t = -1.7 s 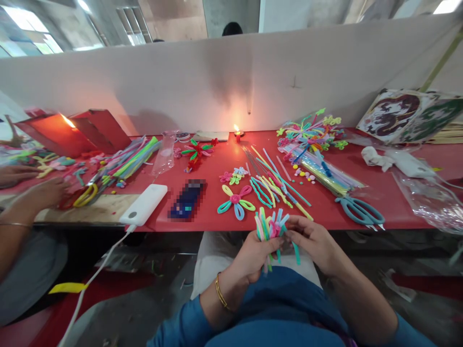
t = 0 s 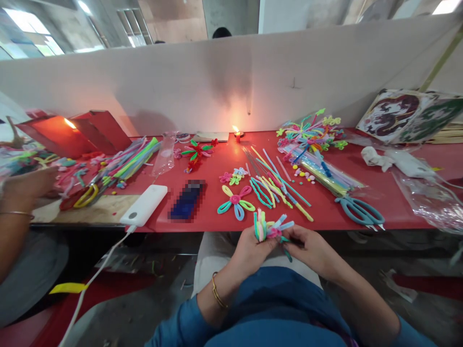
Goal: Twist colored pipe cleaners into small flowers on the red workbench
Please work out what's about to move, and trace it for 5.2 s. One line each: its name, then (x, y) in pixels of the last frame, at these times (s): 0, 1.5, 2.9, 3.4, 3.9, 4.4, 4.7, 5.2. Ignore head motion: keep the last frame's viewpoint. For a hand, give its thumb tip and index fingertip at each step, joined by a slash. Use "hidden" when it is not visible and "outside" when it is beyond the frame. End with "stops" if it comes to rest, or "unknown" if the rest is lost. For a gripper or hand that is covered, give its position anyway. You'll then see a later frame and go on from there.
bunch of pastel pipe cleaners: (270, 231) (265, 230) (255, 226) (258, 225) (256, 227) (271, 236) (289, 237) (363, 164)
left hand: (281, 236)/(277, 245) (278, 231)/(274, 242) (267, 228)/(265, 233) (268, 225)/(271, 230) (269, 224)/(272, 223) (286, 243)/(280, 256) (298, 262)/(290, 270) (286, 236)/(285, 237)
right hand: (283, 243)/(282, 244) (278, 231)/(281, 241) (283, 222)/(277, 224) (272, 224)/(274, 236) (268, 233)/(271, 247) (280, 239)/(269, 233) (275, 238)/(263, 239) (343, 159)/(347, 160)

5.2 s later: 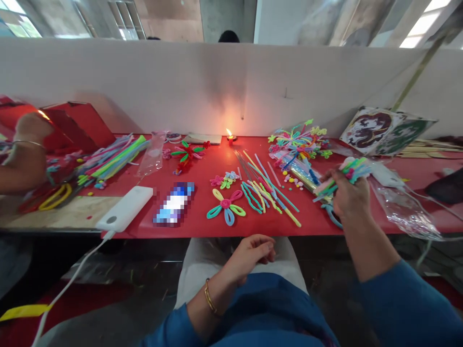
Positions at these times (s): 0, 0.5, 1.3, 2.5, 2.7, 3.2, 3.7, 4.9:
bunch of pastel pipe cleaners: (347, 174) (328, 175) (318, 181) (236, 220) (223, 213) (237, 225) (268, 239) (279, 225)
left hand: (276, 243)/(275, 244) (269, 237)/(269, 242) (272, 240)/(271, 246) (243, 210)/(249, 209) (229, 206)/(232, 205) (249, 216)/(250, 226) (274, 259)/(272, 246) (215, 205)/(208, 193)
right hand: (330, 169)/(334, 170) (310, 174)/(315, 173) (302, 182)/(304, 185) (263, 228)/(257, 228) (273, 229)/(271, 232) (264, 231)/(263, 234) (259, 235)/(255, 238) (274, 217)/(273, 222)

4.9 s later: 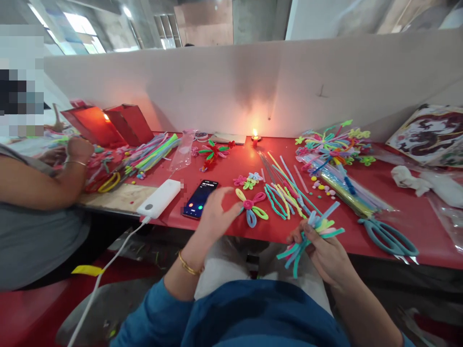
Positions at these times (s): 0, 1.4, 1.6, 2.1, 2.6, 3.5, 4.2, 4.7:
bunch of pastel pipe cleaners: (310, 234) (275, 219) (278, 219) (281, 222) (281, 222) (280, 224) (278, 225) (296, 249)
left hand: (241, 204)/(234, 191) (283, 225)/(279, 232) (289, 228)/(284, 232) (289, 231)/(283, 239) (288, 230)/(283, 237) (291, 235)/(290, 233) (285, 230)/(280, 241) (294, 254)/(291, 266)
right hand: (305, 224)/(302, 230) (287, 224)/(286, 224) (280, 227)/(282, 228) (303, 213)/(303, 218) (300, 218)/(301, 220) (289, 223)/(290, 225) (298, 226)/(299, 228) (298, 260)/(274, 243)

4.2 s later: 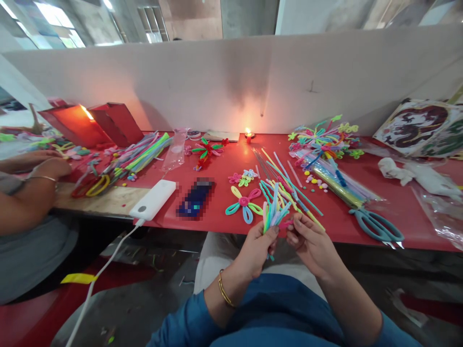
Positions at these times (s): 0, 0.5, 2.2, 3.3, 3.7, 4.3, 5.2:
bunch of pastel pipe cleaners: (274, 220) (292, 242) (278, 223) (277, 223) (271, 222) (277, 221) (273, 218)
left hand: (280, 224)/(277, 235) (290, 247)/(288, 258) (287, 228)/(286, 239) (286, 227)/(285, 234) (280, 226)/(277, 236) (285, 229)/(281, 243) (271, 229)/(272, 232)
right hand: (293, 220)/(294, 221) (294, 252)/(271, 238) (282, 225)/(281, 225) (279, 227)/(281, 230) (313, 209)/(317, 212) (284, 226)/(284, 225) (277, 233)/(273, 233)

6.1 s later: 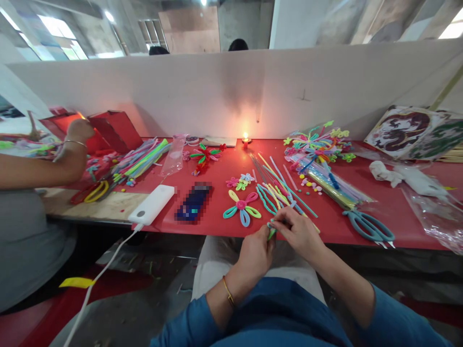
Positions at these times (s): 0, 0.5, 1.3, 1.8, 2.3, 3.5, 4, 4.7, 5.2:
left hand: (272, 237)/(277, 236) (269, 229)/(272, 229) (271, 228)/(275, 225) (270, 226)/(273, 222) (271, 229)/(276, 228) (275, 233)/(281, 234) (270, 228)/(275, 225) (267, 226)/(270, 230) (259, 218)/(259, 220)
right hand: (273, 221)/(273, 224) (274, 224)/(263, 217) (275, 220)/(271, 223) (276, 219)/(270, 222) (276, 218)/(274, 225) (287, 224)/(274, 224) (277, 222)/(278, 221) (284, 234)/(275, 224) (286, 241)/(279, 236)

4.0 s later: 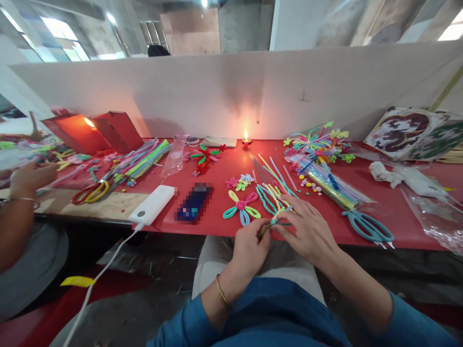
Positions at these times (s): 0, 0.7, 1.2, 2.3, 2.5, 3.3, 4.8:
bunch of pastel pipe cleaners: (274, 222) (272, 234) (262, 232) (350, 172) stops
blue-handled scissors: (367, 226) (367, 226) (367, 226) (367, 226) (367, 226) (355, 224) (396, 219)
left hand: (270, 229)/(274, 226) (266, 227)/(270, 230) (258, 219)/(259, 220) (252, 255)/(250, 255) (253, 254)/(251, 255) (256, 256)/(254, 258) (248, 256)/(247, 258)
right hand: (276, 223)/(278, 221) (283, 234)/(274, 225) (286, 241)/(278, 237) unknown

